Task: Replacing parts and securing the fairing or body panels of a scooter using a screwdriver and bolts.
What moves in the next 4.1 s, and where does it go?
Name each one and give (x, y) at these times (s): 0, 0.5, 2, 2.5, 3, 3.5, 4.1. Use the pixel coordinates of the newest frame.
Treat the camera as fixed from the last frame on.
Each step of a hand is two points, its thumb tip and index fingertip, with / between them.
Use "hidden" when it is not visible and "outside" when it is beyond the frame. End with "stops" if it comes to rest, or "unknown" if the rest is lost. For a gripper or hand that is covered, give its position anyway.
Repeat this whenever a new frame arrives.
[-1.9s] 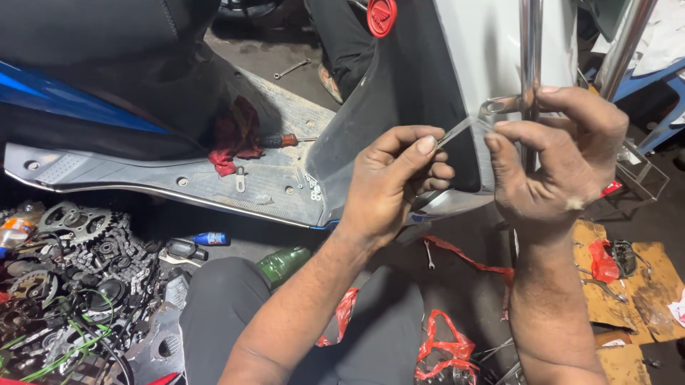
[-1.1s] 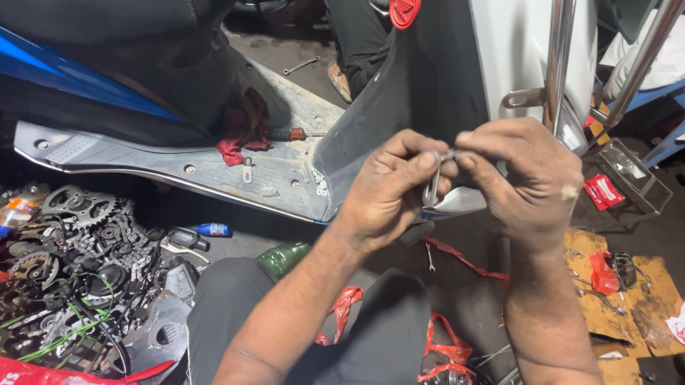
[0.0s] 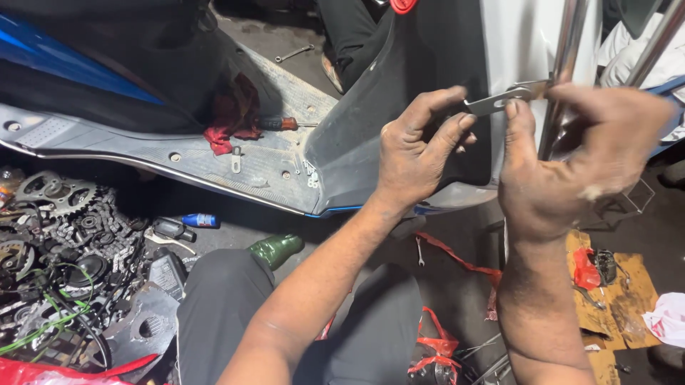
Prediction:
slotted metal L-bracket: (497, 103) (504, 103) (529, 103) (551, 108) (542, 108) (528, 94) (506, 143)
left hand: (465, 119)/(463, 92) (473, 113)/(462, 99) (491, 192)/(487, 172) (539, 132)/(536, 112) (535, 133)/(534, 98) (516, 122)/(522, 87) (490, 152)/(493, 135)
right hand: (519, 111)/(558, 98) (533, 95)/(560, 70) (556, 100)/(580, 72) (567, 103)/(587, 74) (558, 99)/(586, 74) (535, 103)/(563, 96) (499, 169)/(514, 172)

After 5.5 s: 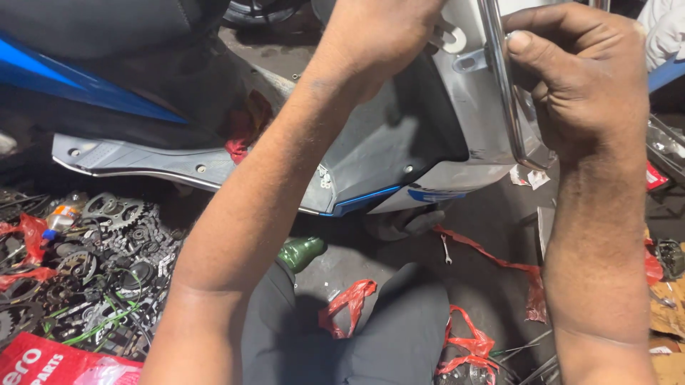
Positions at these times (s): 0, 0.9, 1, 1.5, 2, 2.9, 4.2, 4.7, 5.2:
slotted metal L-bracket: (446, 35) (423, 55) (426, 55) (450, 55) (459, 30) (451, 27) (422, 48) (400, 96) (379, 140)
short silver bolt: hidden hidden hidden hidden (446, 67) hidden (414, 83) (410, 90) (401, 87)
left hand: outside/(438, 7) (422, 9)/(420, 32) (421, 24)/(423, 38) (437, 14)/(436, 42) outside outside outside (361, 146)/(342, 160) (376, 164)/(375, 146)
right hand: (507, 38)/(505, 24) (481, 59)/(460, 48) (464, 75)/(453, 59) (444, 57)/(454, 70) (467, 70)/(472, 75) (466, 47)/(463, 28) (420, 89)/(432, 80) (416, 87)/(426, 57) (408, 87)/(415, 52)

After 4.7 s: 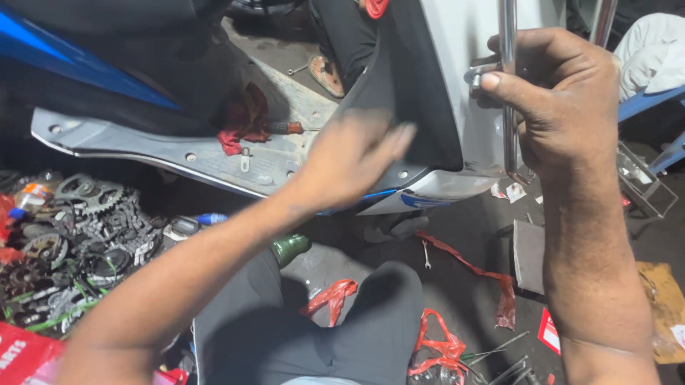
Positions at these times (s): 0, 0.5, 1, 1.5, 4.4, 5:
slotted metal L-bracket: (459, 86) (435, 128) (463, 86) (467, 80) hidden hidden
left hand: (409, 133)/(383, 148) (430, 150)/(428, 133) (453, 92)/(438, 83) (458, 89)/(436, 86) (327, 178)/(325, 180) (329, 192)/(327, 192)
right hand: (484, 77)/(496, 49) (480, 76)/(491, 43) (484, 82)/(494, 73) (477, 85)/(490, 63) unknown

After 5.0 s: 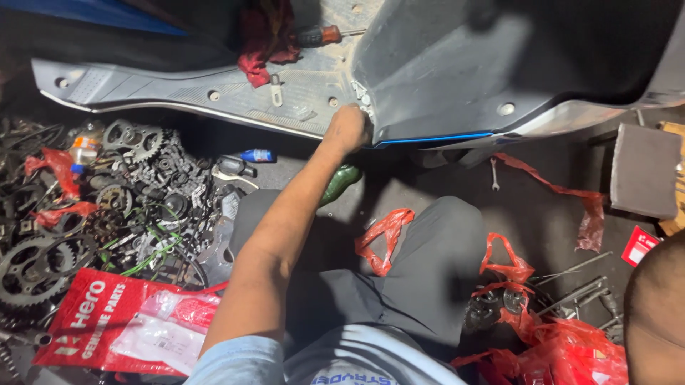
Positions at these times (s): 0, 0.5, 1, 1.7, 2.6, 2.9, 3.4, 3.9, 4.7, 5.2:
small silver nut with washer: hidden hidden hidden hidden (380, 104) outside outside outside outside outside
left hand: (367, 124)/(365, 123) (362, 117)/(363, 116) (356, 115)/(355, 115) (358, 125)/(365, 119) (386, 107)/(383, 97) outside outside outside outside outside

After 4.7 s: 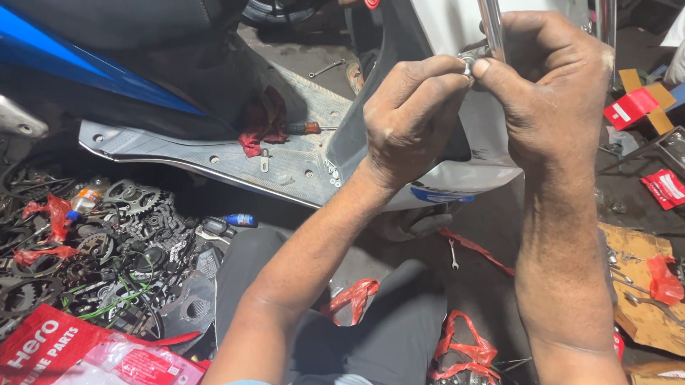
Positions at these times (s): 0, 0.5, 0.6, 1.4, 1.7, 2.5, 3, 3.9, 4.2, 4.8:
short silver bolt: (468, 67) (470, 57) (469, 55) hidden hidden (488, 47) (476, 48) (476, 47) (477, 45) hidden
small silver nut with washer: (468, 71) (470, 59) (469, 57) hidden hidden hidden (468, 46) (465, 44) (461, 40) hidden
left hand: (467, 83)/(464, 76) (468, 79)/(464, 60) (467, 77)/(463, 59) (463, 71)/(464, 48) (466, 71)/(467, 49) (476, 61)/(460, 47) (471, 52)/(449, 44) (472, 53)/(446, 53) (474, 42)/(444, 46) (458, 56)/(455, 41)
right hand: (477, 60)/(491, 32) (477, 56)/(488, 33) (476, 55)/(487, 32) (500, 44)/(485, 23) (504, 49)/(481, 23) (525, 46)/(499, 27) (484, 60)/(496, 31) (487, 57)/(492, 29) (493, 58)/(495, 22) (477, 57)/(489, 23)

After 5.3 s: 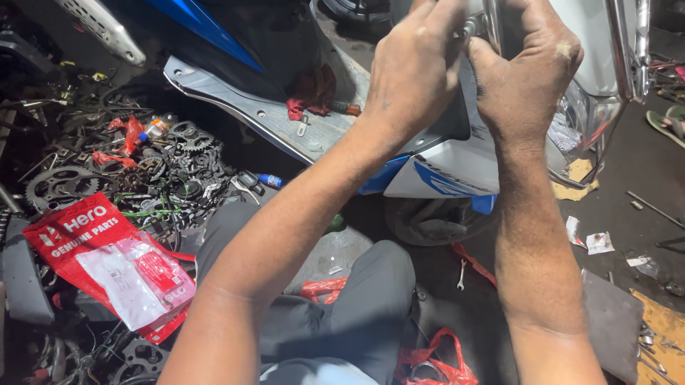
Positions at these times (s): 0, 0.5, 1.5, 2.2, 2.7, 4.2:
slotted metal L-bracket: hidden hidden hidden hidden (484, 39) (543, 43)
short silver bolt: hidden (467, 29) hidden hidden (496, 27) (565, 25)
small silver nut with washer: hidden (467, 30) hidden hidden (505, 14) (505, 14)
left hand: (462, 39)/(452, 20) (464, 37)/(454, 23) (463, 40)/(465, 32) (472, 40)/(463, 28) (453, 50)/(452, 18) (516, 52)/(521, 46)
right hand: (478, 41)/(485, 1) (475, 41)/(484, 4) (476, 36)/outside (483, 45)/(495, 8) (510, 45)/outside (513, 49)/outside

